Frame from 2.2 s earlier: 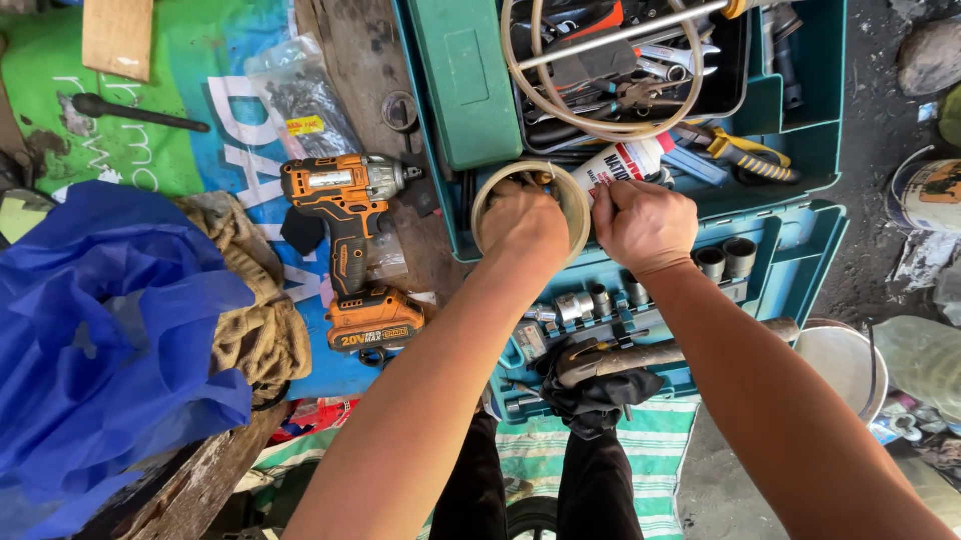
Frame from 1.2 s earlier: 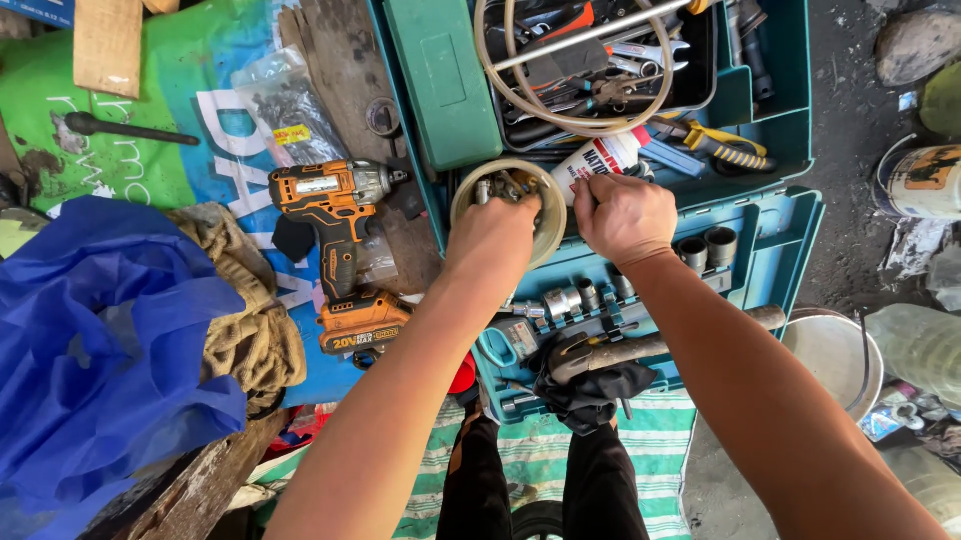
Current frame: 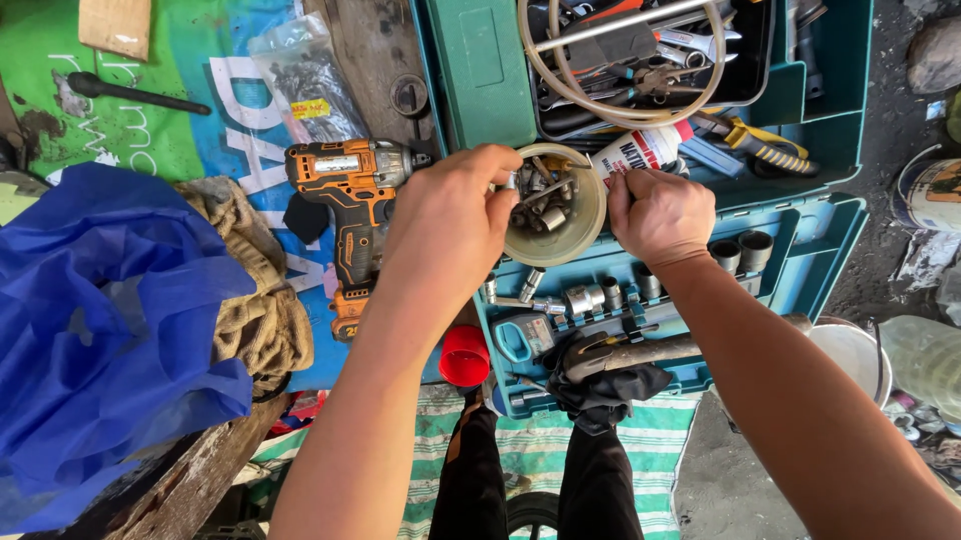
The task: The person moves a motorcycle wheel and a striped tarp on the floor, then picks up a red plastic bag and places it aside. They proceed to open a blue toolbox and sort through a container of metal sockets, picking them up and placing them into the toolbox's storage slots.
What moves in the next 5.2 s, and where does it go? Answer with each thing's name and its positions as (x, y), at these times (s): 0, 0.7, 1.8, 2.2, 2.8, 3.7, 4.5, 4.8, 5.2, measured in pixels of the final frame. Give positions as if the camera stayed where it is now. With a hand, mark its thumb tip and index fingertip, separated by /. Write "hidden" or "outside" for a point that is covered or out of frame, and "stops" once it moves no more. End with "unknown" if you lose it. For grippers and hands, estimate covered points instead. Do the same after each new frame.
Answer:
small chrome socket: hidden hidden hidden hidden hidden (571, 225) (558, 342) (555, 352) (516, 321)
left hand: (508, 195)/(519, 165) (462, 178)/(467, 148) (543, 198)/(540, 216) (541, 197)/(542, 210) (541, 193)/(541, 207) (547, 252)/(550, 242) (565, 347)/(525, 292) (572, 345)/(552, 325) (514, 316)/(479, 278)

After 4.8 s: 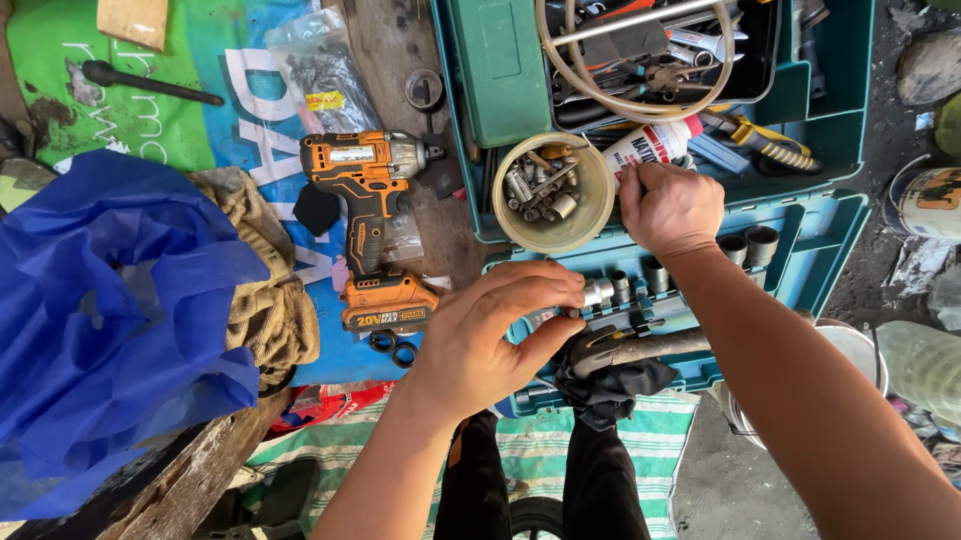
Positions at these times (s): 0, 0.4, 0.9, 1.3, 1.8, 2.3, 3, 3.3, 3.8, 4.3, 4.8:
small chrome socket: (572, 312) (527, 297) (523, 293) (533, 274) stops
medium chrome socket: hidden hidden hidden hidden hidden hidden (511, 287) (516, 266) (514, 266) hidden hidden
left hand: (586, 310)/(569, 286) (523, 294)/(489, 254) (532, 293)/(515, 275) (514, 277)/(496, 262) (549, 209)/(549, 202) (548, 193)/(524, 184) (521, 289)/(505, 280) (525, 277)/(504, 268) (527, 278)/(508, 272) (563, 229)/(559, 223) (560, 193)/(556, 202)

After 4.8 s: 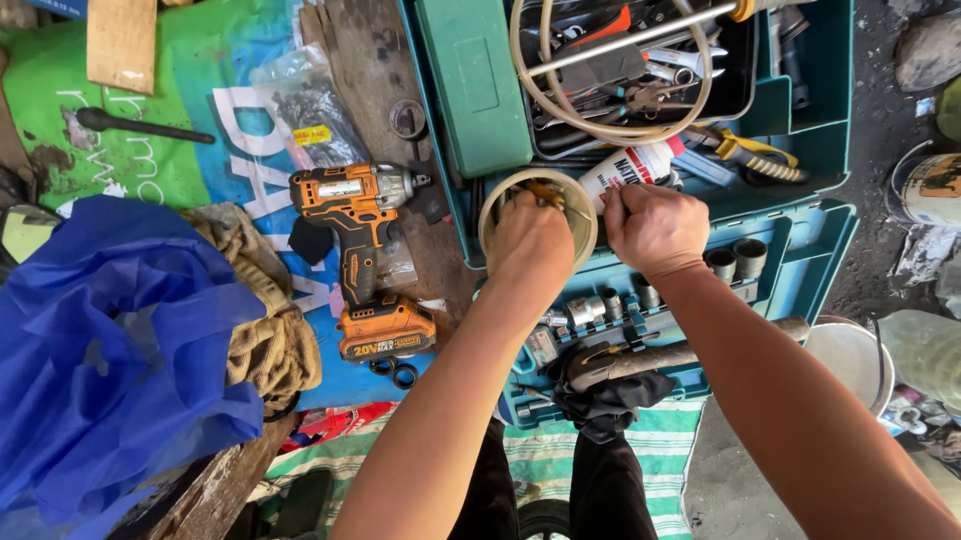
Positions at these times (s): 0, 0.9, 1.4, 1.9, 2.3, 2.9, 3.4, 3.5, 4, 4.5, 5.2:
silver L-shaped hex key: hidden (533, 299) (534, 319) (545, 322) (543, 317) (538, 312) (539, 318) (541, 321) (536, 333) (528, 341) (518, 349)
left hand: (550, 220)/(548, 226) (530, 324)/(514, 309) (530, 341)/(517, 335) (540, 343)/(521, 336) (537, 336)/(522, 332) (529, 326)/(523, 331) (521, 334)/(519, 339) (520, 338)/(520, 342) (523, 339)/(513, 343) (519, 348)/(504, 345) (511, 363)/(498, 352)

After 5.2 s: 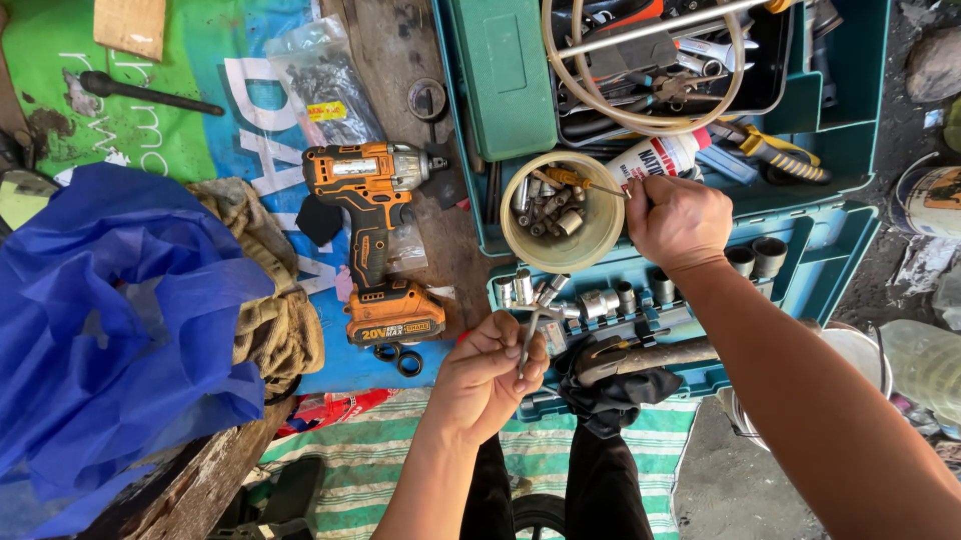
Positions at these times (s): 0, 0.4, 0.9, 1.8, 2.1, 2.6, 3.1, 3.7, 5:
silver L-shaped hex key: (529, 337) (533, 347) (538, 369) hidden hidden hidden hidden hidden hidden
left hand: (520, 352)/(508, 341) (531, 360)/(521, 318) (541, 373)/(546, 332) (518, 231)/(481, 197) (580, 239)/(577, 229) (566, 247)/(562, 262) (523, 267)/(521, 237) (596, 236)/(580, 210) (599, 201)/(594, 198)

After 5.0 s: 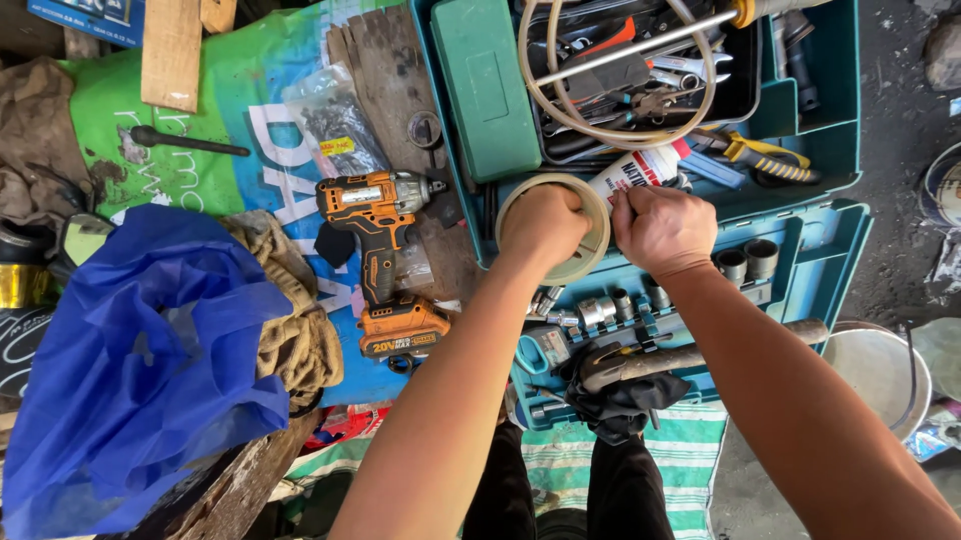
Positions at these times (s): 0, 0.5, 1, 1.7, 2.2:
silver L-shaped hex key: hidden hidden hidden (531, 294) (514, 338)
wide chrome socket: hidden (474, 271) (516, 314) hidden hidden
left hand: (588, 220)/(586, 216) (481, 292)/(462, 255) (513, 331)/(520, 291) (548, 313)/(526, 274) (482, 297)/(527, 266)

